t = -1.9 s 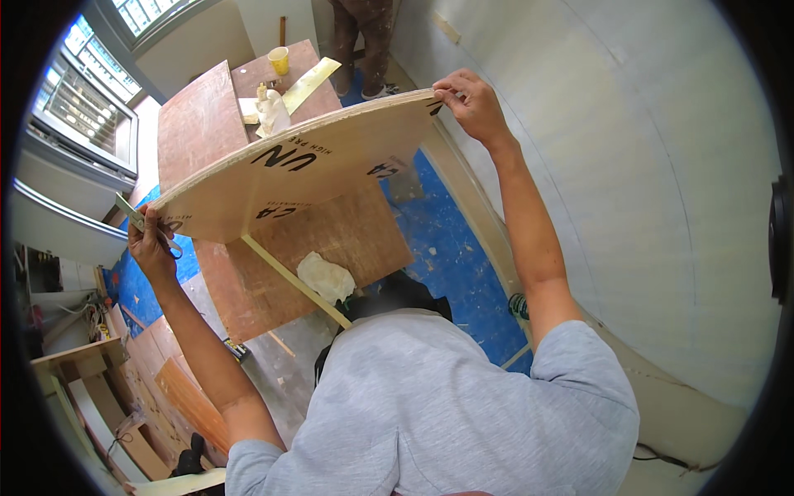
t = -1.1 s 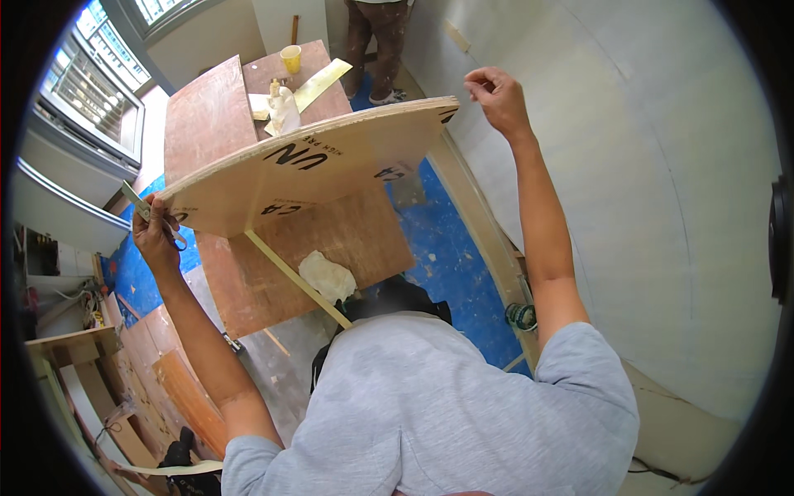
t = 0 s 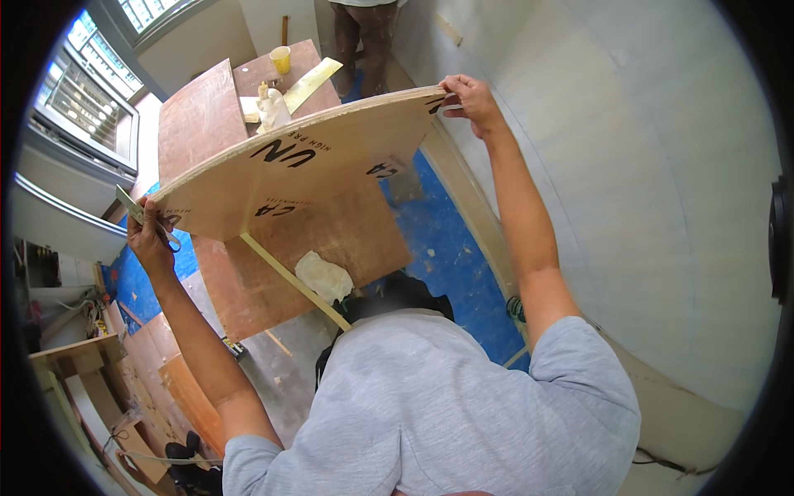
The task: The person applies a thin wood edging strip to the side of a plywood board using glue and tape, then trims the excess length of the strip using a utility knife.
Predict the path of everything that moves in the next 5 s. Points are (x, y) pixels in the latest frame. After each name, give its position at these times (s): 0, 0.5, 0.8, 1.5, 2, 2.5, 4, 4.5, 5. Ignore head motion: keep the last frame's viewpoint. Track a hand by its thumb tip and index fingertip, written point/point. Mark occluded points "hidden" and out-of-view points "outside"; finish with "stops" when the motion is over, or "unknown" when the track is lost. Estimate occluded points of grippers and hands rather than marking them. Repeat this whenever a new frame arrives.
plywood board with black lettering: (301, 165) (311, 154) (330, 152) (341, 132) stops
metal utility knife: (131, 206) (136, 210) (116, 249) (420, 121) (426, 117) (438, 108) (423, 115) (445, 116) (426, 119)
left hand: (149, 202)/(148, 198) (144, 199)/(145, 195) (119, 233)/(116, 232) (434, 138)/(411, 118) (436, 129)/(417, 110) (450, 122)/(428, 107) (434, 127)/(413, 112) (457, 130)/(435, 114) (439, 131)/(416, 115)
right hand: (447, 77)/(438, 86) (441, 85)/(431, 89) (387, 130)/(381, 113) (391, 139)/(382, 121) (396, 141)/(387, 122) (392, 144)/(384, 128) (394, 142)/(386, 121) (393, 148)/(382, 130) (393, 143)/(385, 122)

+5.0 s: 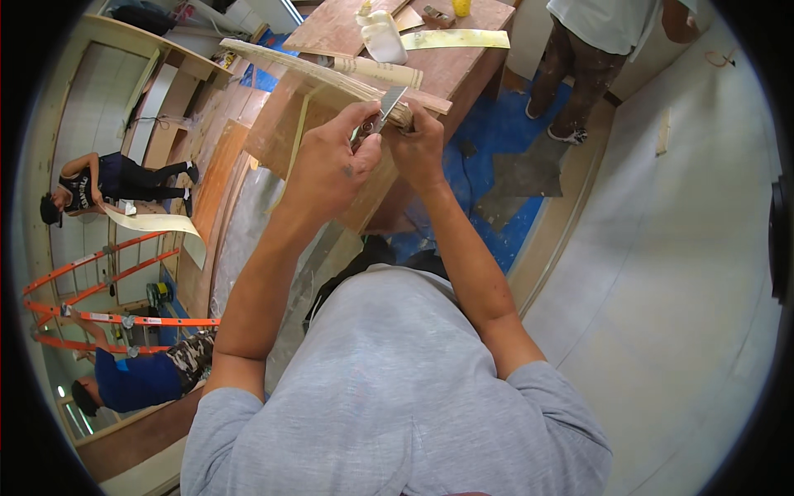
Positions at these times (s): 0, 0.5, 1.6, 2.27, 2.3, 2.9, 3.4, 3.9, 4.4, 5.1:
plywood board with black lettering: (320, 77) (319, 78) (320, 77) (316, 80) (317, 80) (319, 78) (344, 86) (340, 82) (341, 75) (352, 78)
metal utility knife: (378, 117) (399, 132) (395, 133) (380, 119) (381, 119) (453, 165) (337, 164) (335, 188) (314, 184) (333, 191)
left hand: (374, 138)/(376, 106) (384, 151)/(387, 117) (388, 158)/(390, 124) (372, 144)/(373, 112) (373, 144)/(374, 112) (429, 198)/(444, 154) (338, 182)/(340, 163) (330, 205)/(342, 186) (305, 199)/(320, 184) (322, 204)/(335, 192)
right hand: (380, 123)/(390, 98) (381, 127)/(385, 103) (378, 123)/(385, 99) (378, 126)/(385, 103) (378, 126)/(385, 103) (375, 123)/(382, 95) (408, 84)/(417, 66) (442, 68)/(451, 56) (462, 59)/(466, 58) (507, 86)/(483, 75)

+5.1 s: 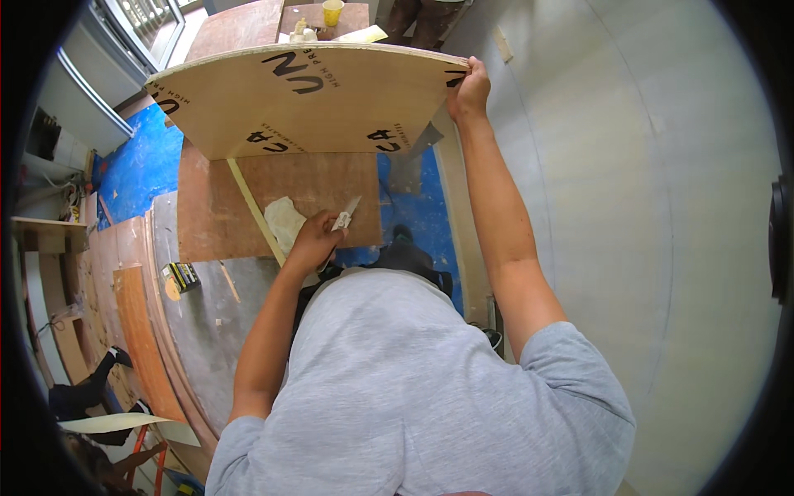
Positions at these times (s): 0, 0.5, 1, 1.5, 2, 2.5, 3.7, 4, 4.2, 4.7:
plywood board with black lettering: (310, 99) (306, 102) (308, 109) (314, 109) (345, 115) (345, 117) (271, 113) (267, 108) (254, 115) (250, 120)
metal utility knife: (344, 217) (343, 179) (339, 185) (329, 195) stops
white plastic glue bottle: (301, 33) (301, 33) (301, 33) (301, 33) (288, 67) (306, 28) (224, 282) (189, 241) (185, 221) (191, 227)
left hand: (344, 235)/(342, 219) (342, 194)/(339, 179) (342, 206)/(339, 199) (261, 37)/(253, 43) (283, 86)/(280, 81) (298, 27)/(290, 25) (248, 304)/(271, 267) (211, 243)/(199, 235) (204, 225)/(193, 220) (222, 237)/(198, 235)
right hand: (472, 57)/(453, 54) (469, 54)/(459, 58) (489, 70)/(466, 69) (444, 102)/(437, 87) (406, 139)/(413, 119) (411, 132)/(416, 117) (302, 84)/(280, 57) (276, 68)/(246, 59) (266, 76)/(241, 67) (236, 81)/(221, 66)

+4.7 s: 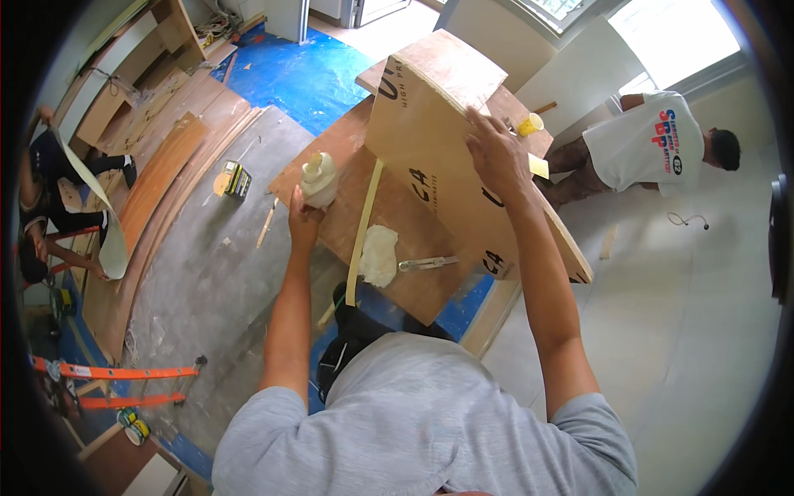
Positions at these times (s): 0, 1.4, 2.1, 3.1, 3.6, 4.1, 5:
plywood board with black lettering: (453, 174) (444, 165) (453, 170) (488, 194) stops
metal utility knife: (427, 263) (438, 270) (387, 114) (452, 141) (448, 134) (453, 146) (449, 136)
left hand: (322, 207)/(304, 185) (427, 269)/(428, 267) (392, 130)/(380, 113) (455, 158)/(435, 136) (452, 152)/(431, 130) (459, 168)/(438, 142) (456, 157)/(432, 136)
right hand: (472, 138)/(471, 114) (425, 78)/(429, 78) (453, 68)/(452, 63) (520, 217)/(531, 203) (518, 219)/(530, 208) (516, 221)/(526, 209) (512, 220)/(524, 209)

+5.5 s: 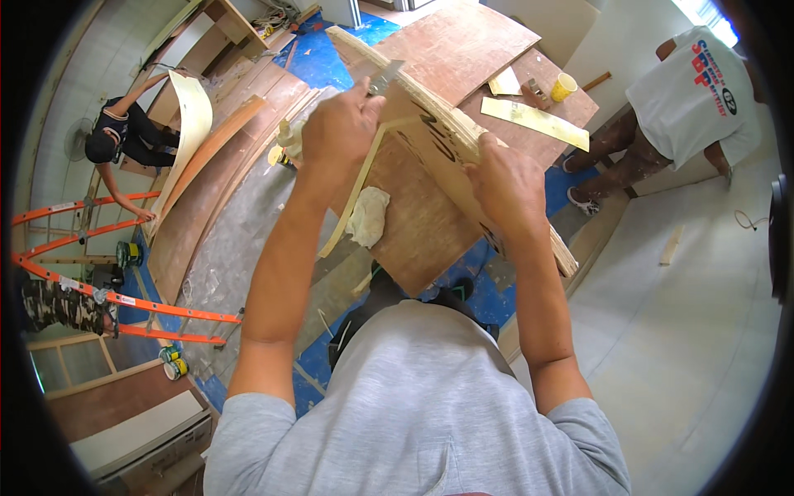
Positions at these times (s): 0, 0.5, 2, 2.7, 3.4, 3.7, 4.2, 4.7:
plywood board with black lettering: (443, 139) (443, 134) (457, 147) (462, 140) (459, 134) (467, 134) (471, 136) (475, 134)
metal utility knife: (380, 82) (401, 104) (475, 185) (409, 236) stops
left hand: (382, 103)/(367, 87) (401, 121)/(384, 99) (456, 198)/(446, 165) (405, 252)/(404, 234) (490, 193)/(500, 175) (481, 174)/(486, 153) (487, 167)/(492, 160) (488, 169)/(502, 161)
right hand: (472, 170)/(488, 158) (474, 167)/(488, 157) (550, 111)/(548, 91) (508, 206)/(524, 160) (519, 230)/(533, 210) (524, 226)/(540, 211) (523, 223)/(539, 211) (526, 220)/(541, 211)

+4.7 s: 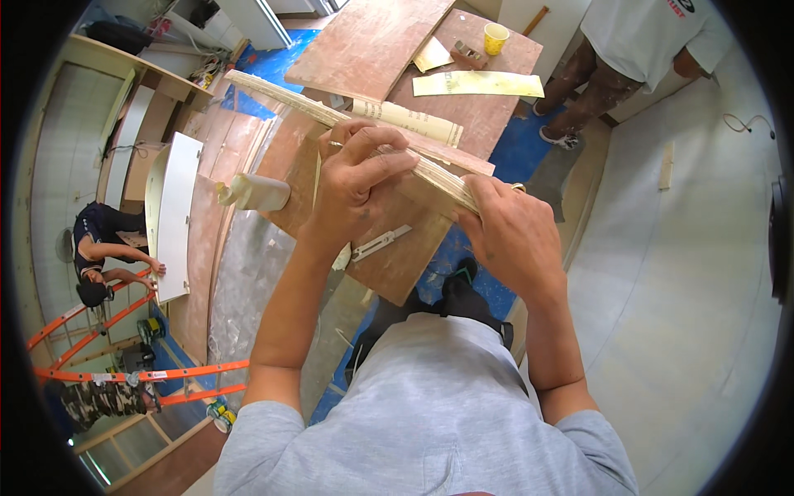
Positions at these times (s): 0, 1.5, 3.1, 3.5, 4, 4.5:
plywood board with black lettering: (372, 143) (378, 147) (343, 161) (350, 160) (348, 167) (361, 154)
left hand: (402, 174)/(410, 161) (399, 193)/(412, 155) (292, 123)/(291, 116) (345, 155)/(349, 119) (441, 236)/(459, 209) (377, 253)/(375, 246)
right hand: (462, 215)/(479, 199) (447, 202)/(465, 184) (426, 188)/(419, 172) (415, 184)/(421, 180) (490, 120)/(477, 121) (435, 154)/(431, 143)

